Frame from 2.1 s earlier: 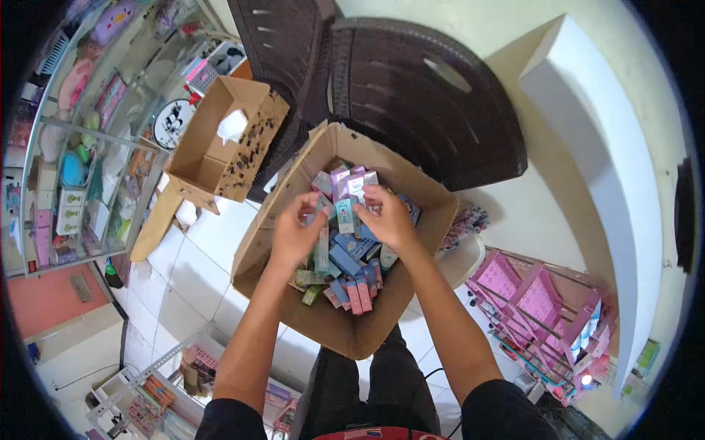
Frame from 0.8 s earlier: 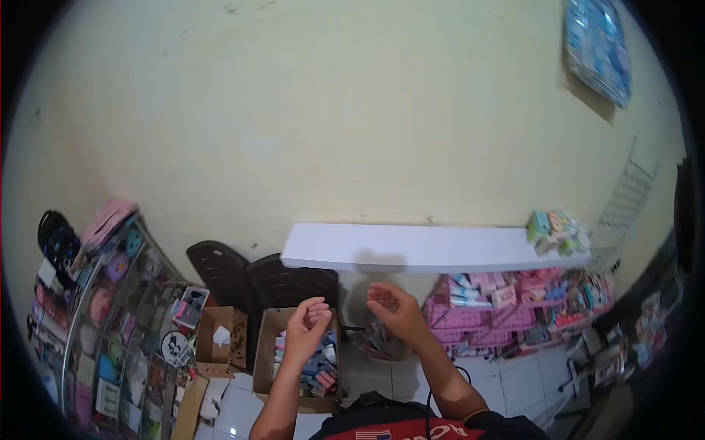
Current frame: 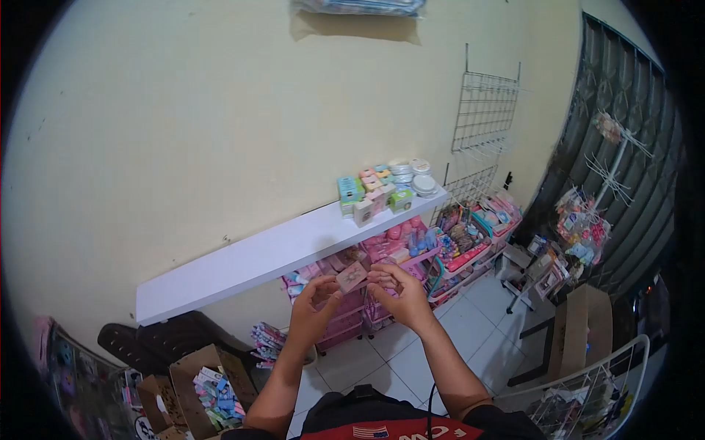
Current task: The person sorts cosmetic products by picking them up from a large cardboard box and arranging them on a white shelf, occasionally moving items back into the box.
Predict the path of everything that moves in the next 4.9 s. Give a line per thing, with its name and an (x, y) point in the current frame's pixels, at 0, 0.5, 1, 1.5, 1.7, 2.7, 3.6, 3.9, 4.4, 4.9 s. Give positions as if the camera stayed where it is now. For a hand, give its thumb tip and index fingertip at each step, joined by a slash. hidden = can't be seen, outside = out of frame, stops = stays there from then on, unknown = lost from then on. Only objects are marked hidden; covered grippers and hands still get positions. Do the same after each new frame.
teal cosmetic box: (348, 189) (348, 189) (348, 189) (348, 187) (347, 187) (279, 242) (179, 373) (163, 399) (173, 403) (189, 396)
beige cosmetic box with a portrait: (362, 213) (362, 213) (362, 213) (361, 209) (362, 209) (328, 219) (201, 337) (186, 365) (187, 381) (203, 389)
left hand: (339, 295)/(334, 279) (361, 256)/(356, 244) (349, 202)/(343, 192) (357, 193)/(344, 176) (355, 195)/(343, 178) (272, 221)/(269, 226) (166, 361)/(166, 358) (162, 393)/(159, 393) (175, 399)/(171, 401) (189, 392)/(187, 395)
right hand: (370, 289)/(373, 267) (397, 255)/(400, 238) (382, 209)/(384, 191) (371, 212)/(364, 195) (372, 213)/(365, 196) (336, 220)/(325, 204) (198, 335)/(184, 323) (184, 366)/(171, 356) (187, 382)/(179, 377) (204, 390)/(200, 387)

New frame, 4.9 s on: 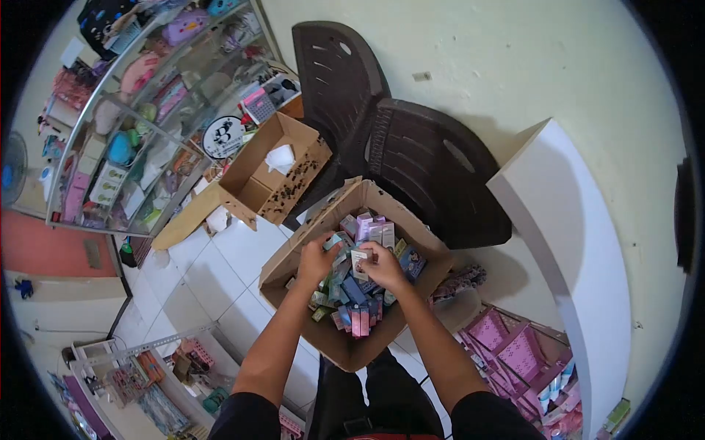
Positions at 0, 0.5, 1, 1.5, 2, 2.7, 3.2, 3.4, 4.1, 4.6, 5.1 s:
beige cosmetic box with a portrait: (361, 261) (354, 246) (353, 255) stops
left hand: (341, 244)/(331, 233) (343, 238)/(342, 225) (342, 253)/(344, 243) (383, 305)/(391, 287) outside/(518, 433) unknown
right hand: (360, 261)/(360, 249) (352, 254)/(357, 240) (370, 269)/(376, 257) (424, 336)/(436, 319) outside unknown

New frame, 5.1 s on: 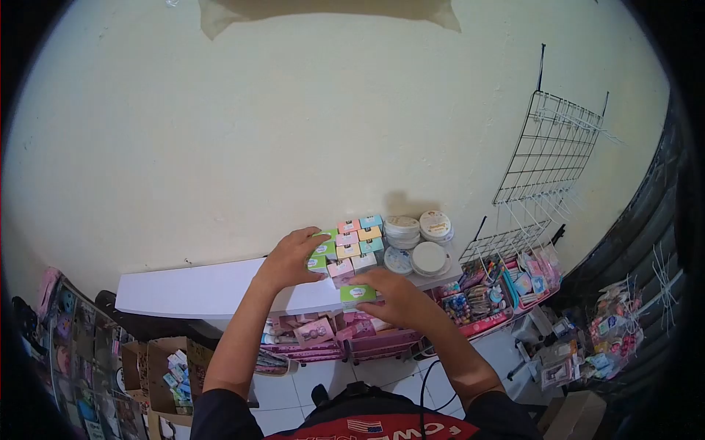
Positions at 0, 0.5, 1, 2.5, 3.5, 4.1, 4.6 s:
green and white powder box: (316, 264) (303, 268) (281, 280) (123, 416) (138, 384) (179, 375) (172, 371)
green and white powder box: (357, 293) (336, 290) (326, 291) (149, 368) (159, 364) (192, 375) (188, 371)
left hand: (321, 276)/(327, 237) (309, 283)/(306, 243) (285, 286)/(267, 259) (125, 414)/(116, 408) (141, 384)/(136, 381) (182, 378)/(179, 372) (170, 375)/(168, 372)
right hand: (361, 307)/(355, 282) (334, 306)/(332, 279) (324, 306)/(319, 277) (139, 373)/(133, 364) (149, 362)/(147, 357) (186, 375)/(184, 369) (181, 371)/(179, 363)

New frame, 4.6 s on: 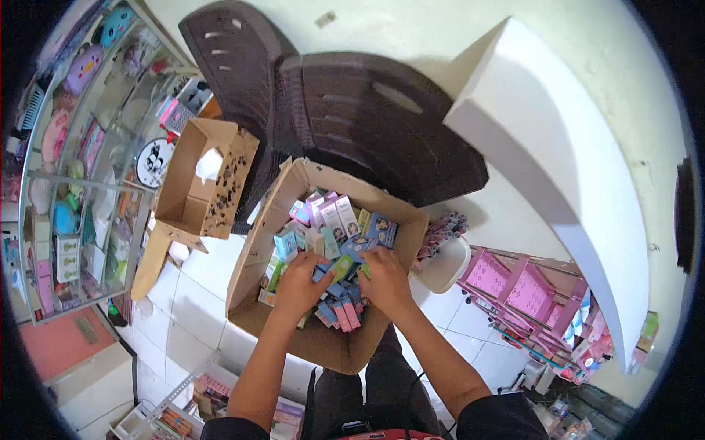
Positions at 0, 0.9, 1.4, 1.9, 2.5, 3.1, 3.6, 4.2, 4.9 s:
green and white powder box: (649, 331) (649, 331) (649, 331) (649, 331) (650, 332) (650, 330) (661, 314) hidden hidden
left hand: (330, 275)/(324, 262) (482, 386)/(483, 371) (576, 416)/(580, 406) (624, 386)/(631, 375) (647, 341)/(655, 334) unknown
right hand: (362, 273)/(365, 254) (532, 398)/(543, 377) (582, 422)/(592, 410) (612, 414)/(618, 405) unknown

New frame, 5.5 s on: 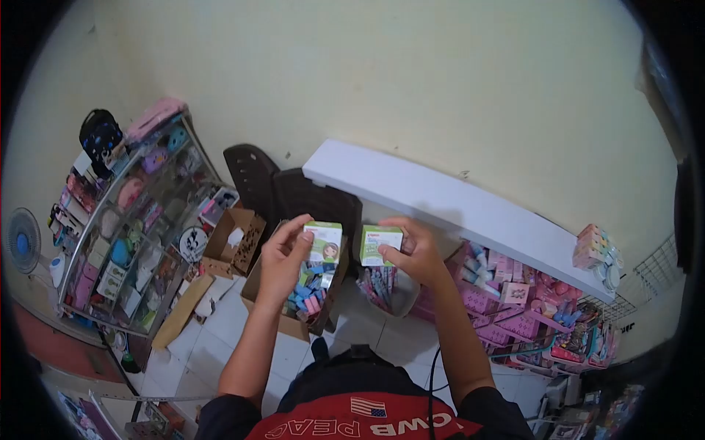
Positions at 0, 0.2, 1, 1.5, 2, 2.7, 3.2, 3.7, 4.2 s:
green and white powder box: (322, 243) (272, 234) (270, 255) (277, 262) (305, 272) (303, 258) hidden hidden hidden
green and white powder box: (381, 246) (320, 236) (295, 254) (300, 260) (315, 272) (317, 258) hidden hidden hidden
left hand: (309, 233)/(309, 217) (264, 228)/(265, 216) (265, 254)/(266, 251) (274, 264)/(274, 259) (307, 280)/(305, 275) (299, 276)/(300, 267) (347, 273)/(351, 256) (488, 308)/(495, 281) (548, 324)/(556, 304)
right hand: (380, 251)/(379, 226) (321, 240)/(324, 218) (299, 259)/(302, 250) (305, 266)/(307, 259) (324, 280)/(321, 274) (346, 276)/(347, 267) (420, 287)/(425, 270) (535, 328)/(547, 307) (576, 353)/(588, 334)

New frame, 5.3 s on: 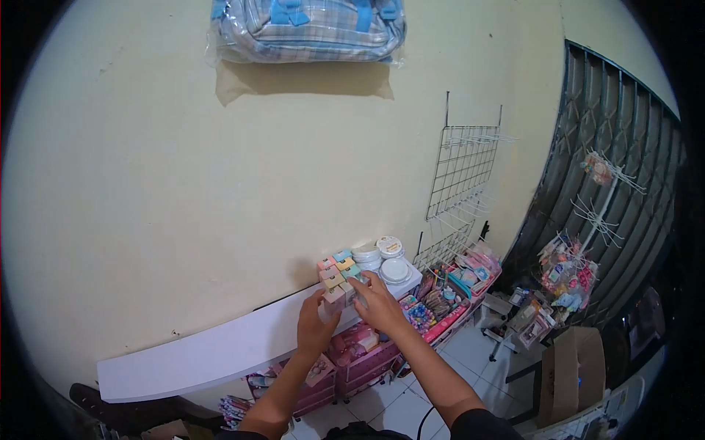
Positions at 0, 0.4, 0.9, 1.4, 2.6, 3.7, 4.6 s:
pink cosmetic box: (334, 299) (335, 298) (323, 308) (297, 344) hidden outside hidden
beige cosmetic box with a portrait: (348, 289) (352, 294) (358, 299) (327, 323) outside outside outside
left hand: (338, 313)/(323, 291) (337, 310)/(326, 297) (327, 318)/(314, 305) (297, 351)/(279, 336) unknown
right hand: (356, 303)/(352, 281) (361, 303)/(356, 284) (361, 309)/(357, 291) (336, 325)/(324, 309) outside outside outside

